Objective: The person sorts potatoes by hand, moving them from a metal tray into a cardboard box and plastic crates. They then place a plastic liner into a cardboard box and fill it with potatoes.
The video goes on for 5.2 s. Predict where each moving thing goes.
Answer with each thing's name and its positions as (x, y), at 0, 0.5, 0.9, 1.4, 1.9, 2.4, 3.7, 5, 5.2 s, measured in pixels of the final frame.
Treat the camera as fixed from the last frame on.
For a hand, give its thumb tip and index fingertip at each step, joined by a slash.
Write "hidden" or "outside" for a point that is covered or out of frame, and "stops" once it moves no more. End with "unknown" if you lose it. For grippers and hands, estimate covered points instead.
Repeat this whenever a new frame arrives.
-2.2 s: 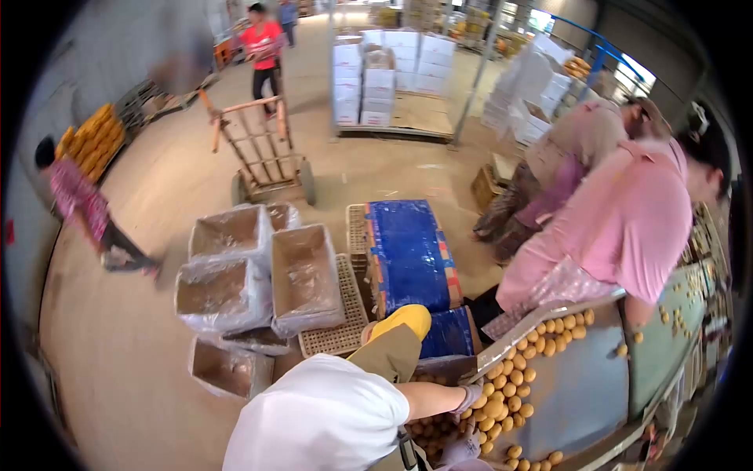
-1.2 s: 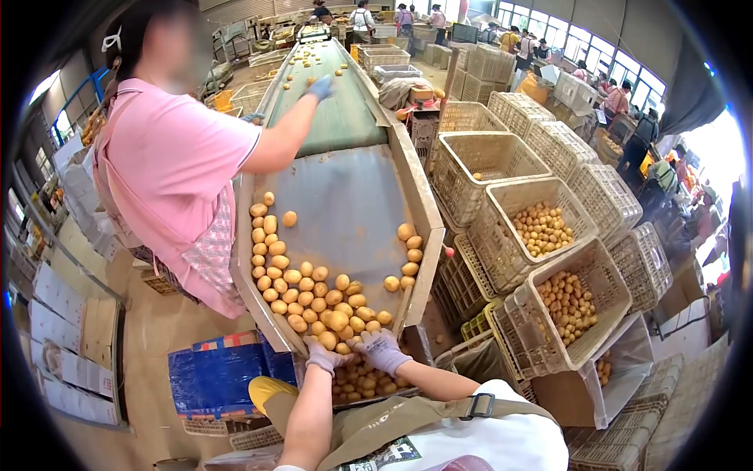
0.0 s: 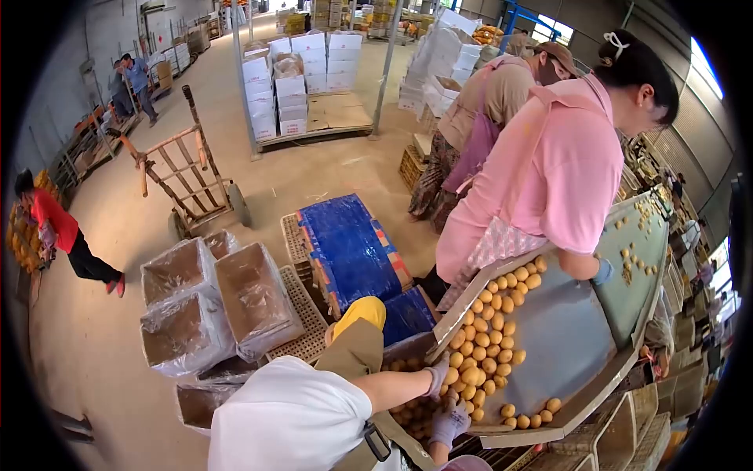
large yellow potato: (472, 376) (472, 376) (472, 376) (472, 376) (472, 376) (472, 376) outside hidden hidden
left hand: (438, 349)/(445, 375) (439, 349)/(452, 375) (451, 343)/(471, 370) (457, 353)/(458, 378) (466, 351)/(465, 374) (455, 349)/(464, 373) (462, 357)/(469, 377) (447, 351)/(458, 375) (448, 350)/(460, 375)
right hand: (442, 405)/(453, 392) (449, 403)/(462, 392) (501, 379)/(503, 368) outside outside (467, 424)/(469, 427) outside (454, 425)/(464, 412) (500, 404)/(518, 393)

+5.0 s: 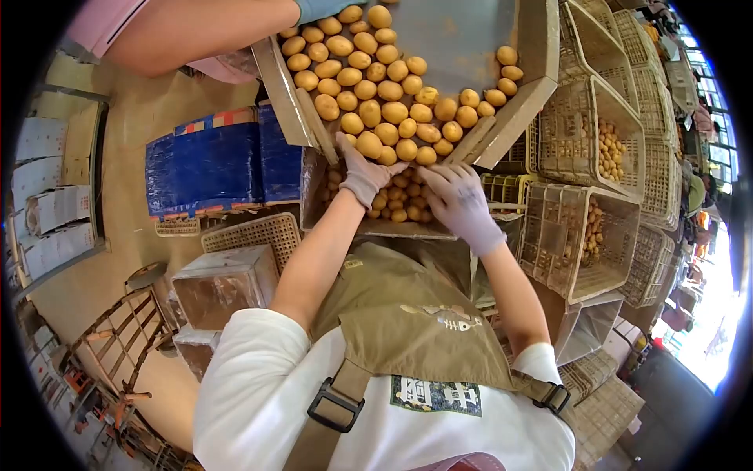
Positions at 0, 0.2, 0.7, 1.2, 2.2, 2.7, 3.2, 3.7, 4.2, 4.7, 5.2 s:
left hand: (334, 131)/(377, 127) (334, 129)/(379, 126) (334, 128)/(379, 127) (336, 131)/(377, 128) (340, 124)/(384, 126) (340, 127)/(384, 128) (409, 168)/(385, 125) (337, 136)/(372, 131) (332, 129)/(378, 126) (345, 122)/(380, 120) (342, 124)/(384, 123)
right hand: (436, 189)/(429, 166) (452, 114)/(457, 84) (423, 97)/(432, 83) (423, 142)/(426, 129) (489, 396)/(490, 356) (525, 368)/(513, 329) (558, 414)/(594, 321) (604, 269)/(576, 150) (631, 362)/(646, 307) (603, 465)/(607, 468) (516, 435)/(493, 426)

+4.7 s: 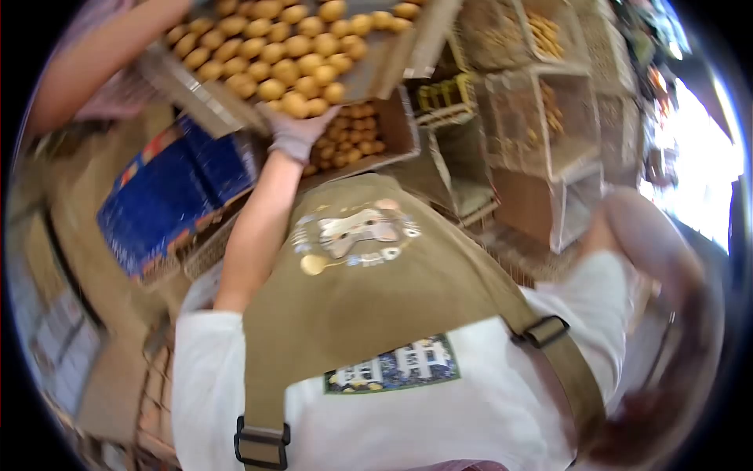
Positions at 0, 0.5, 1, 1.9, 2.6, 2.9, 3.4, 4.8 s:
right hand: (659, 333)/(666, 336) (560, 327)/(534, 326) (558, 345)/(512, 349) (614, 334)/(568, 309) (550, 334)/(516, 333) (546, 341)/(504, 336) (536, 316)/(515, 318) (503, 222)/(499, 217)

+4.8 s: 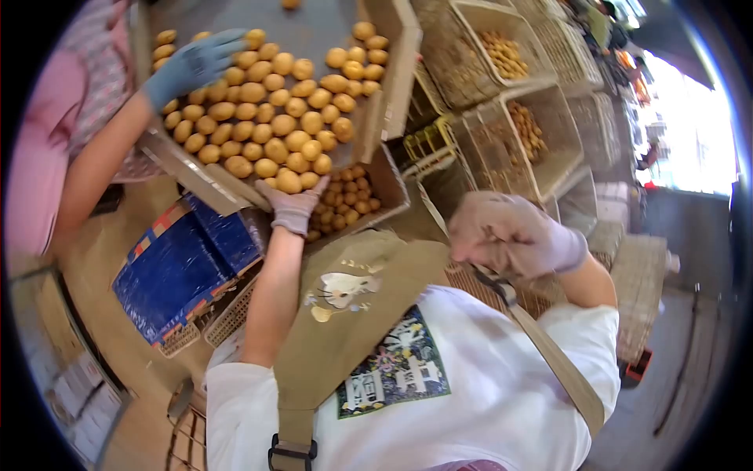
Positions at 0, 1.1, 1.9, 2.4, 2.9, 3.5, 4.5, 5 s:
yellow potato: hidden hidden hidden hidden (331, 109) (331, 109) (331, 109) (346, 98)
left hand: (254, 175)/(290, 151) (254, 180)/(289, 157) (254, 179)/(290, 156) (257, 180)/(294, 158) (258, 185)/(290, 157) (257, 183)/(300, 167) (269, 178)/(293, 163) (265, 181)/(294, 160)
right hand: (467, 260)/(465, 255) (321, 111)/(322, 108) (324, 127)/(320, 115) (274, 123)/(270, 107) (337, 160)/(329, 143) (317, 208)/(296, 187) (329, 165)/(310, 136) (351, 92)/(346, 87)

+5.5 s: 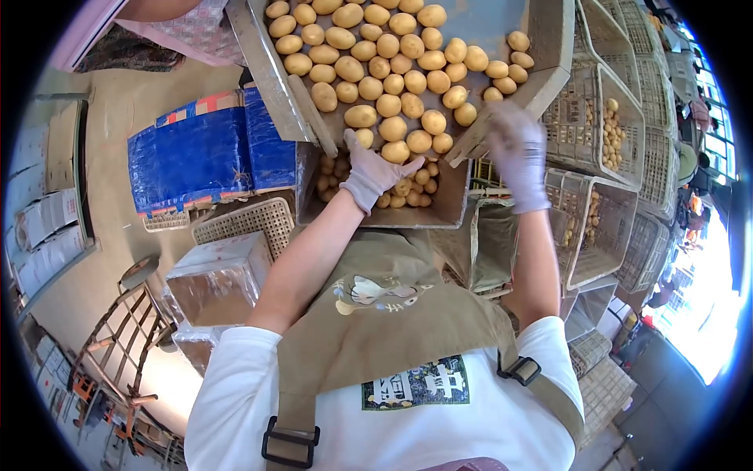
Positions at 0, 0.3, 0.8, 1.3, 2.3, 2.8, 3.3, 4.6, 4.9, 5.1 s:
yellow potato: (414, 81) (414, 81) (414, 81) (372, 88) (453, 169) hidden hidden hidden hidden hidden
yellow potato: hidden hidden hidden hidden hidden hidden hidden (479, 83) (472, 65) (721, 264)
left hand: (352, 123)/(396, 118) (349, 126)/(395, 124) (355, 129)/(398, 122) (339, 131)/(378, 126) (341, 135)/(379, 127) (342, 134)/(385, 131) (397, 161)/(389, 137) (347, 139)/(389, 137) (410, 177)/(406, 141) (360, 137)/(388, 129)
right hand: (491, 129)/(489, 103) (408, 105)/(422, 94) (400, 114)/(425, 80) (378, 85)/(373, 69) (452, 169)/(466, 141) (383, 83)/(376, 66) (366, 69)/(358, 52) (482, 90)/(493, 74) (464, 58)/(481, 49) unknown

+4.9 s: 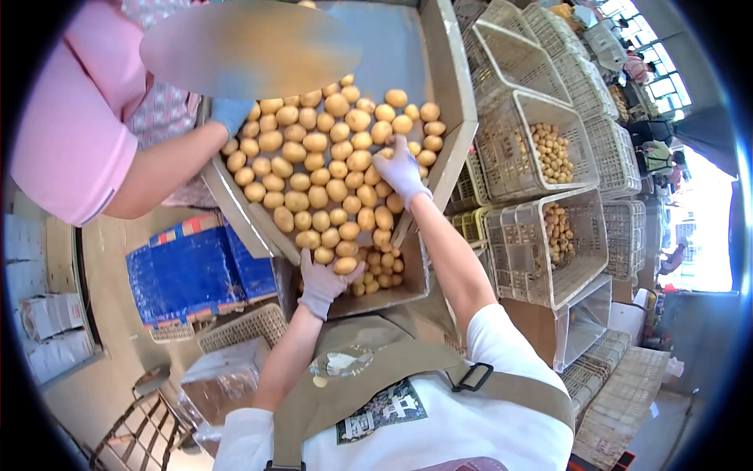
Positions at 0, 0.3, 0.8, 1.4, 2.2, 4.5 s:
yellow potato: (386, 155) (629, 217) hidden hidden hidden hidden
left hand: (359, 265)/(351, 237) (313, 243)/(336, 230) (362, 268)/(352, 241) (318, 248)/(336, 242) (295, 237)/(325, 232) (328, 240)/(335, 227)
right hand: (376, 153)/(390, 138) (565, 146)/(600, 124) (421, 229)/(415, 208) (367, 256)/(359, 234) (346, 259)/(336, 234) (369, 247)/(365, 227)

